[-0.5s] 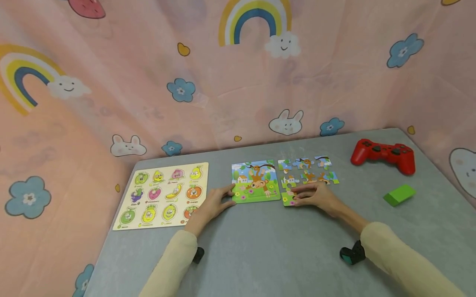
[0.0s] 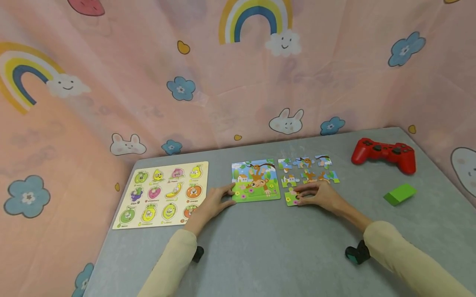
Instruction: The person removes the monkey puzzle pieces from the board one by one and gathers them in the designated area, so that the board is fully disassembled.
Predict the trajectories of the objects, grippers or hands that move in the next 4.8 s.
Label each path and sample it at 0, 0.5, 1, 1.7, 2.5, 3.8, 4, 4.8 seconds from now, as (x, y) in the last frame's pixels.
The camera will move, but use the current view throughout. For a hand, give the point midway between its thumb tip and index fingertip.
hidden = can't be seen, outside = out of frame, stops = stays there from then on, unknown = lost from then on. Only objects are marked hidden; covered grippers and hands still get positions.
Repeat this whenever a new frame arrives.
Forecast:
right hand: (301, 195) (301, 199) (302, 196) (278, 182) (265, 188) (263, 190) (263, 189) (267, 186)

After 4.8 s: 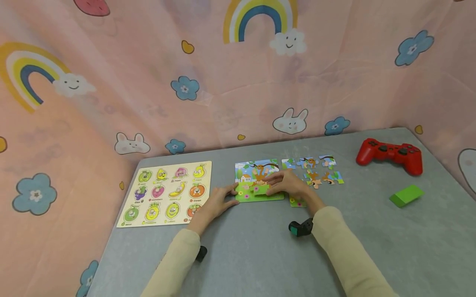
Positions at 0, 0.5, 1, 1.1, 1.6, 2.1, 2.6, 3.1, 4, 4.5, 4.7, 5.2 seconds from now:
green edge puzzle piece with flowers: (260, 190) (267, 187) (286, 192) (291, 193) (314, 196) (321, 199) stops
right hand: (270, 187) (280, 185) (299, 189) (302, 190) (325, 194) (331, 196) (331, 197) (331, 185) (301, 183) (287, 185) (283, 186) (281, 189)

